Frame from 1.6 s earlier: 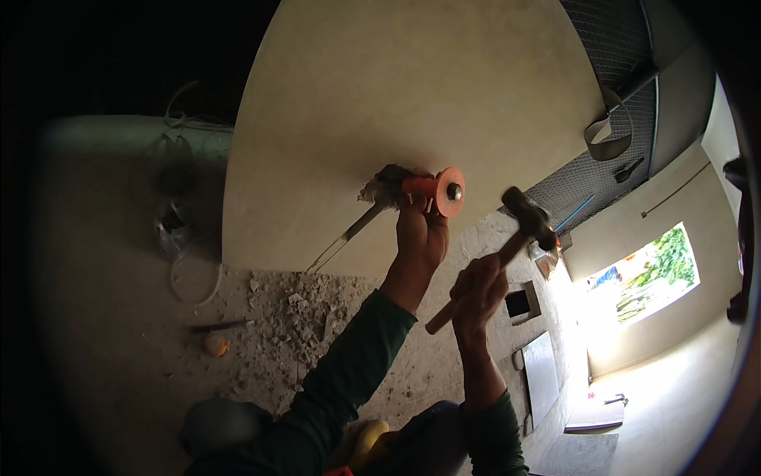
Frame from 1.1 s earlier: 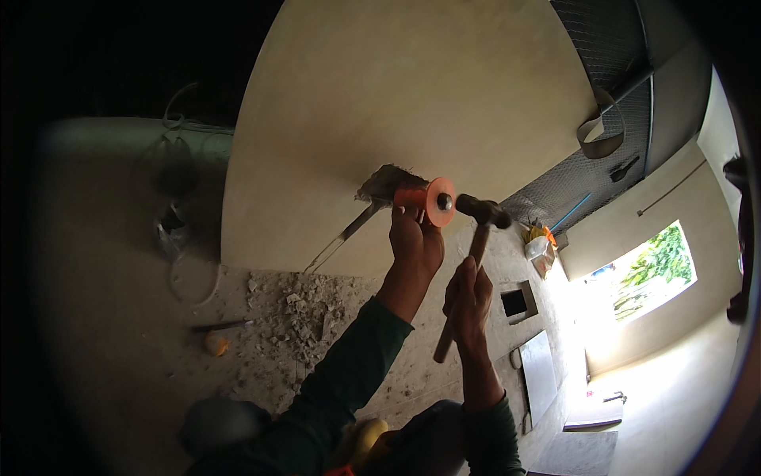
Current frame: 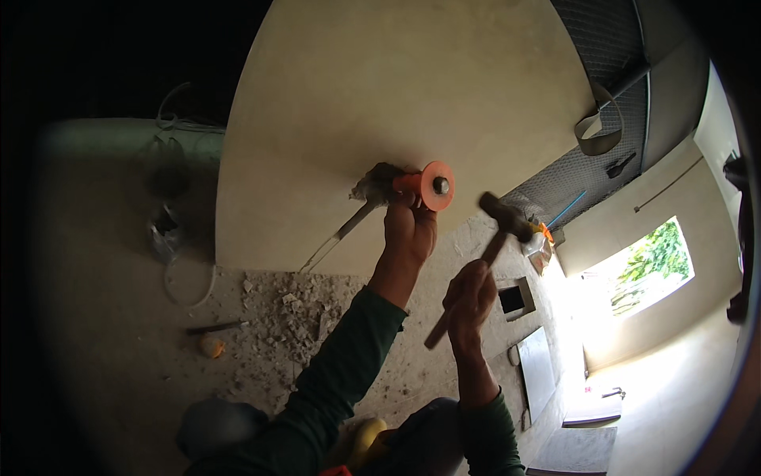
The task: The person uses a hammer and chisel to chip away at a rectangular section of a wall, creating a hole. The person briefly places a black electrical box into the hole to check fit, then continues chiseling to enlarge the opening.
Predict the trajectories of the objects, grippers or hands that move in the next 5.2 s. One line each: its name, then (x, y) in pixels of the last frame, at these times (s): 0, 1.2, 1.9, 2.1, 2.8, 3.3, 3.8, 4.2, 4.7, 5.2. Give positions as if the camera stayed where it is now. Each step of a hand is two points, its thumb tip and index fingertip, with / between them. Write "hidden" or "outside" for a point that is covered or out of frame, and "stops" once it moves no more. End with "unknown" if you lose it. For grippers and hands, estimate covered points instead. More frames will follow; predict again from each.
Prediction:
chisel with orange hand guard: (420, 184) (419, 189) (418, 186) (412, 184) (406, 181) (429, 202) (434, 195) (429, 204) (429, 189) (434, 203)
ball-peen hammer with wooden handle: (490, 252) (483, 254) (473, 251) (459, 252) (465, 239) (495, 254) (494, 268) (503, 274) (477, 255) (497, 265)
left hand: (405, 184)/(405, 175) (402, 183)/(408, 173) (401, 180)/(406, 172) (400, 180)/(403, 174) (390, 174)/(398, 169) (406, 195)/(415, 190) (412, 187)/(420, 183) (408, 191)/(418, 186) (412, 181)/(420, 177) (411, 192)/(422, 188)
right hand: (474, 256)/(458, 277) (473, 262)/(457, 280) (461, 259)/(445, 277) (454, 258)/(441, 279) (460, 245)/(443, 268) (486, 262)/(467, 279) (482, 270)/(464, 285) (496, 280)/(475, 288) (471, 265)/(458, 284) (485, 272)/(469, 290)

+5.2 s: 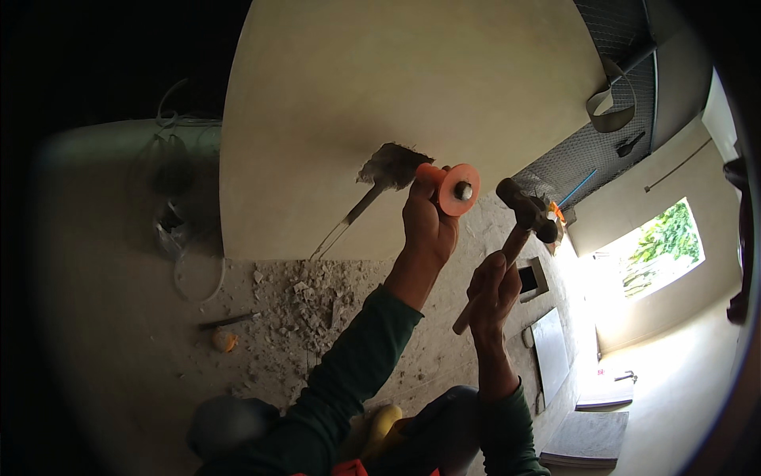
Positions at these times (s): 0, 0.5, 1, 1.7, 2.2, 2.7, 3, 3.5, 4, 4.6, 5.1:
chisel with orange hand guard: (445, 183) (441, 180) (440, 170) (442, 174) (443, 178) (446, 173) (442, 188) (435, 186) (417, 200) (412, 218) (413, 223)
ball-peen hammer with wooden handle: (511, 246) (532, 285) (495, 234) (513, 244) (528, 266) (520, 240) (495, 238) (536, 264) (461, 264) (467, 270) (485, 273)
left hand: (420, 173)/(431, 168) (420, 173)/(428, 166) (424, 164)/(428, 159) (425, 165)/(431, 162) (425, 169)/(432, 165) (428, 164)/(432, 163) (426, 178)/(430, 176) (417, 177)/(423, 173) (400, 190)/(410, 183) (404, 205)/(409, 200) (406, 205)/(404, 199)
right hand: (500, 254)/(484, 273) (508, 273)/(493, 276) (492, 244)/(477, 264) (503, 252)/(485, 270) (515, 271)/(497, 272) (502, 245)/(484, 262) (489, 246)/(479, 271) (511, 268)/(491, 275) (454, 271)/(456, 267) (457, 277)/(463, 281) (475, 280)/(480, 280)

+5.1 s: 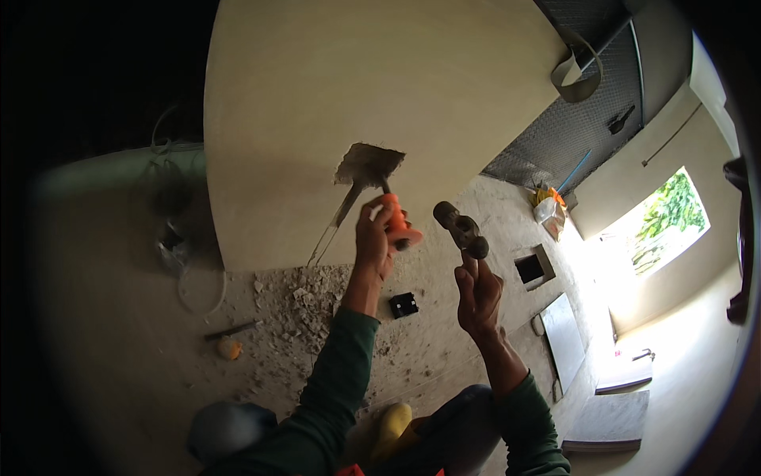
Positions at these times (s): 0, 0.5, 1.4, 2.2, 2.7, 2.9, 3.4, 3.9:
chisel with orange hand guard: (395, 218) (370, 216) (373, 206) (374, 182) (374, 195) (373, 194) (359, 188) (349, 193)
ball-peen hammer with wooden handle: (468, 258) (472, 263) (389, 301) (402, 292) (396, 292) (395, 304) (392, 258) (368, 285)
left hand: (385, 201)/(385, 196) (365, 200)/(361, 197) (385, 195)/(378, 185) (387, 161)/(386, 162) (388, 177)/(382, 176) (387, 177)/(382, 175) (374, 177)/(367, 170) (367, 182)/(359, 171)
right hand: (458, 265)/(465, 266) (460, 267)/(470, 280) (391, 311)/(402, 305) (406, 293)/(415, 270) (398, 310)/(411, 283) (397, 317)/(410, 288) (384, 285)/(392, 262) (368, 292)/(376, 272)

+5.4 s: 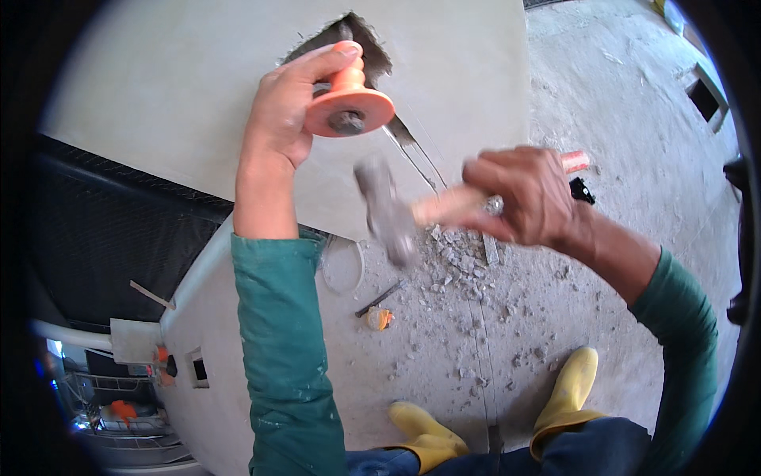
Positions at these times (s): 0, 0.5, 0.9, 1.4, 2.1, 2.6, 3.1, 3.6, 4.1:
chisel with orange hand guard: (347, 86) (333, 90) (351, 81) (376, 70) (333, 104) (326, 103) (337, 102) (317, 108) (296, 106)
ball-peen hammer with wooden handle: (449, 203) (420, 180) (451, 263) (476, 167) (441, 243) (411, 211) (403, 194) (433, 230) (397, 259)
left hand: (352, 51)/(354, 52) (344, 55)/(346, 56) (352, 44)/(357, 51) (369, 33)/(376, 43) (327, 73)/(332, 70) (321, 74)/(328, 72) (343, 77)/(331, 70) (315, 79)/(314, 74) (294, 75)/(300, 80)
right hand: (450, 229)/(483, 192) (423, 223)/(465, 194) (434, 247)/(465, 202) (467, 198)/(503, 170) (445, 266)/(463, 212) (406, 229)/(433, 186) (401, 227)/(441, 189) (435, 260)/(456, 215) (389, 249)/(407, 201)

